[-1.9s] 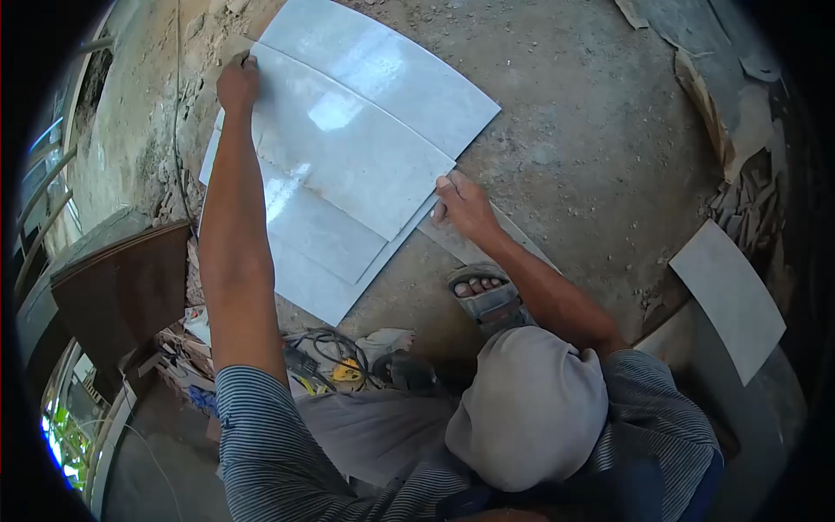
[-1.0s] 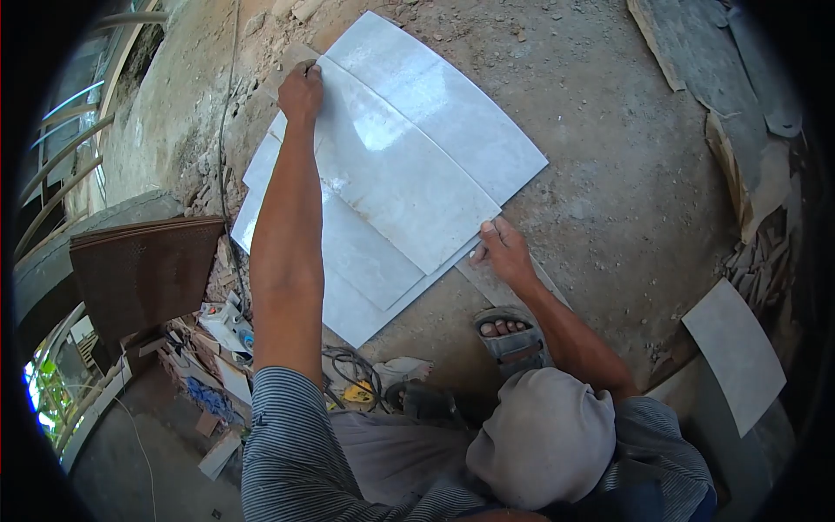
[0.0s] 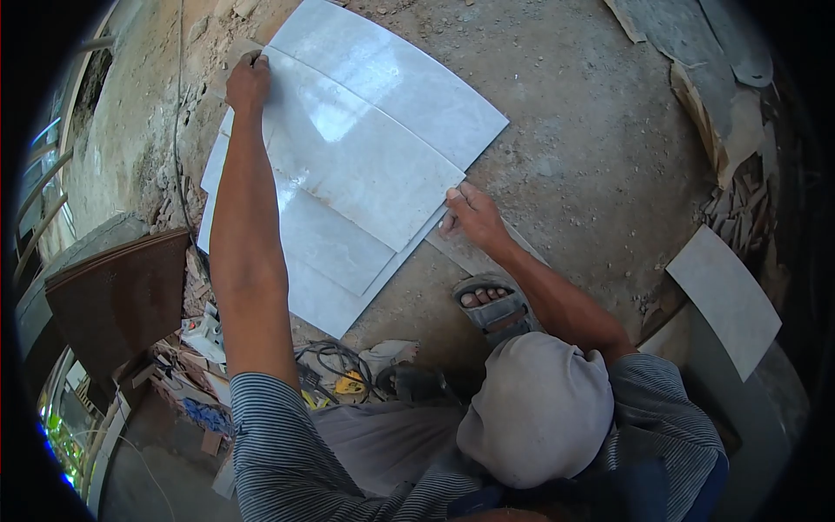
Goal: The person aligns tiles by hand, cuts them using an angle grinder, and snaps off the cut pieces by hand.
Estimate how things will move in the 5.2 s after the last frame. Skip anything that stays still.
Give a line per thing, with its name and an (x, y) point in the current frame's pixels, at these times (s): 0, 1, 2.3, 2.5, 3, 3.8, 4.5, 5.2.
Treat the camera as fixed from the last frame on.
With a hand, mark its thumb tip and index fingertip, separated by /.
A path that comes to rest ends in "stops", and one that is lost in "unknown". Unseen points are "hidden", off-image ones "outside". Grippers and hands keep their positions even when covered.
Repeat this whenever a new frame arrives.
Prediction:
narrow white ceramic tile: (348, 153) (339, 150) (321, 151) stops
red angle grinder: (267, 361) (267, 361) (267, 361) (267, 361) (267, 363) (253, 373) (374, 229) (341, 259)
left hand: (262, 57)/(257, 53) (334, 207)/(294, 194) outside/(465, 484) outside/(319, 495) (280, 400)/(275, 394) (267, 421)/(233, 396) (407, 362)/(349, 246) (349, 344)/(333, 238)
right hand: (450, 191)/(447, 205) (450, 192)/(447, 205) (567, 474)/(515, 469) (523, 386)/(501, 370) (465, 327)/(468, 312) (362, 371)/(349, 340) (402, 364)/(383, 281) (387, 368)/(364, 284)

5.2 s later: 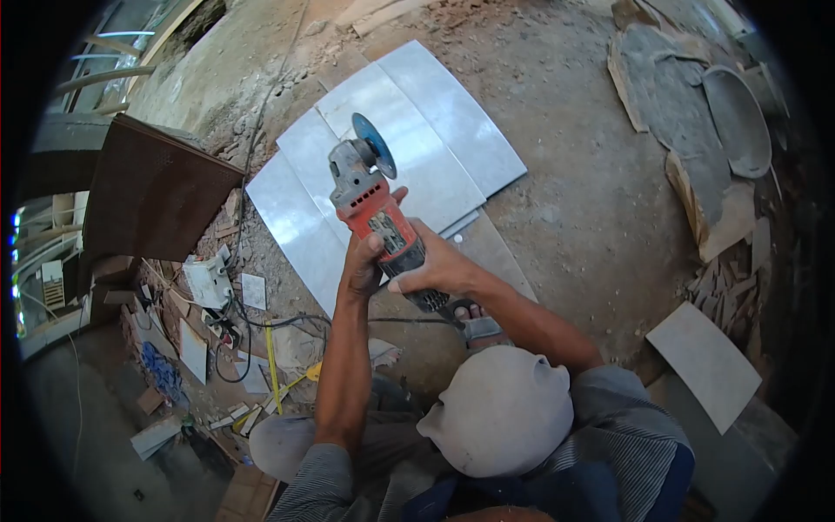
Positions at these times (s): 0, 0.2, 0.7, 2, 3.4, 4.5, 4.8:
red angle grinder: (378, 218) (385, 223) (459, 136) (417, 205) (426, 191) (426, 190) (421, 196)
left hand: (379, 240)/(386, 190) (386, 244)/(388, 195) (412, 187)/(415, 161) (371, 199)/(424, 185) (381, 179)/(432, 170) (383, 179)/(431, 172) (379, 186)/(425, 175)
right hand: (393, 288)/(394, 232) (399, 294)/(398, 237) (458, 186)/(435, 169) (426, 262)/(419, 213) (433, 245)/(424, 204) (430, 242)/(423, 208) (429, 253)/(419, 214)

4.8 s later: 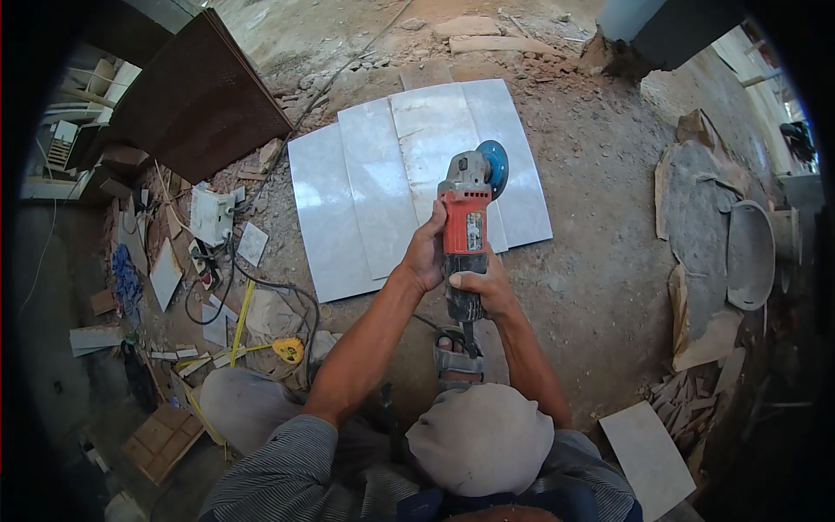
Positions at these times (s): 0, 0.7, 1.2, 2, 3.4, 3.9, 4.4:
narrow white ceramic tile: (437, 164) (437, 164) (437, 164) (437, 164) (453, 188) stops
red angle grinder: (467, 226) (507, 216) (443, 196) (441, 223) (455, 104) stops
left hand: (433, 200)/(473, 208) (470, 242)/(494, 191) (399, 203)/(476, 174) (402, 207)/(450, 206) (445, 199)/(430, 153) stops
right hand: (456, 279)/(456, 240) (487, 315)/(470, 231) (444, 266)/(465, 201) (430, 280)/(439, 240) (445, 134)/(457, 126) stops

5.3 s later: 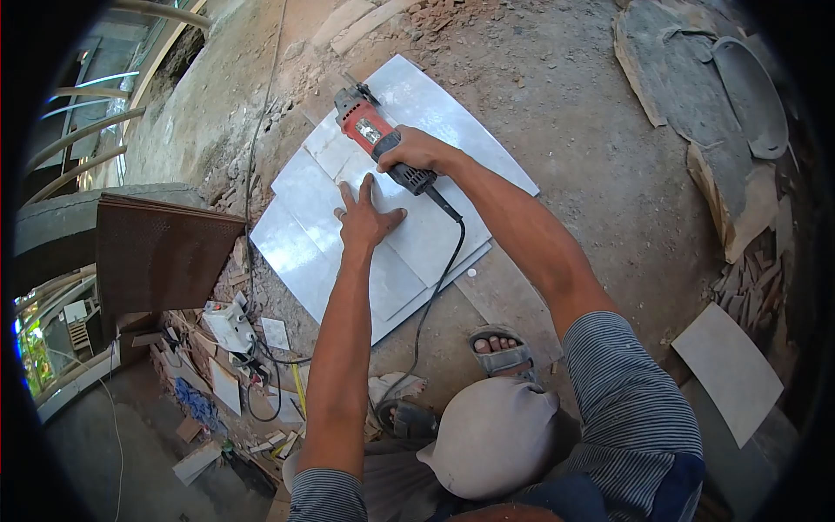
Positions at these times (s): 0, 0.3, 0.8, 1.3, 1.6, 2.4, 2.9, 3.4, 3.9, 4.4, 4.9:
narrow white ceramic tile: (403, 202) (403, 204) (398, 200) (397, 199) (396, 199) (387, 188) stops
red angle grinder: (370, 132) (379, 140) (392, 154) (405, 168) (412, 176) (435, 202) (448, 218) (461, 235) (477, 249) (493, 267) (506, 282)
right hand: (383, 169)/(386, 157) (392, 180)/(400, 157) (408, 197)/(412, 171) (422, 213)/(426, 186) (429, 220)/(432, 191) (451, 250)/(453, 212) (464, 264)/(469, 225) (476, 281)/(478, 243) (489, 295)/(489, 255) (507, 314)/(505, 274) (519, 330)/(519, 287)

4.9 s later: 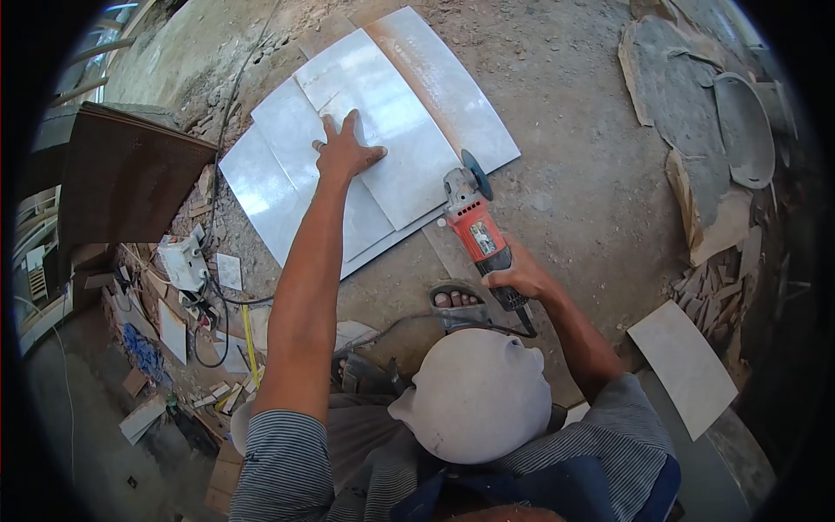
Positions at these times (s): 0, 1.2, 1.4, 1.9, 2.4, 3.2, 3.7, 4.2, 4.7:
narrow white ceramic tile: (378, 124) (388, 164) (385, 141) (383, 141) (381, 138) (380, 133) (380, 133) (378, 128) (374, 122)
red angle grinder: (479, 234) (362, 69) (370, 49) (363, 50) (361, 52) (380, 73) (364, 53) (382, 78) (406, 110)
right hand: (487, 282)/(489, 242) (367, 115)/(381, 90) (371, 88)/(375, 80) (366, 86)/(372, 81) (366, 87)/(373, 78) (386, 111)/(389, 106) (366, 87)/(370, 85) (389, 117)/(392, 111) (419, 156)/(420, 132)

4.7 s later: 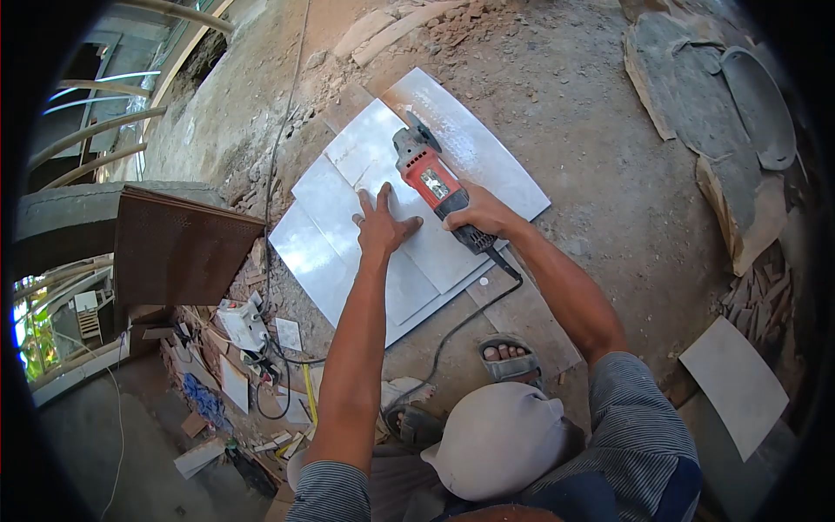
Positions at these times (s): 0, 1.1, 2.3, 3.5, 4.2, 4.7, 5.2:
narrow white ceramic tile: (406, 193) (378, 205) (364, 205) (367, 238) stops
red angle grinder: (431, 181) (427, 169) (419, 168) (420, 174) (445, 200) (456, 215) (470, 232)
left hand: (419, 225)/(385, 185) (431, 232)/(423, 206) (409, 224)/(349, 208) (390, 262)/(351, 231) (412, 261)/(381, 213) (413, 261)/(390, 209) (413, 260)/(393, 209)
right hand: (449, 226)/(448, 199) (442, 214)/(441, 183) (433, 211)/(436, 182) (436, 217)/(436, 190) (459, 242)/(456, 208) (470, 259)/(472, 225) (483, 277)/(486, 240)

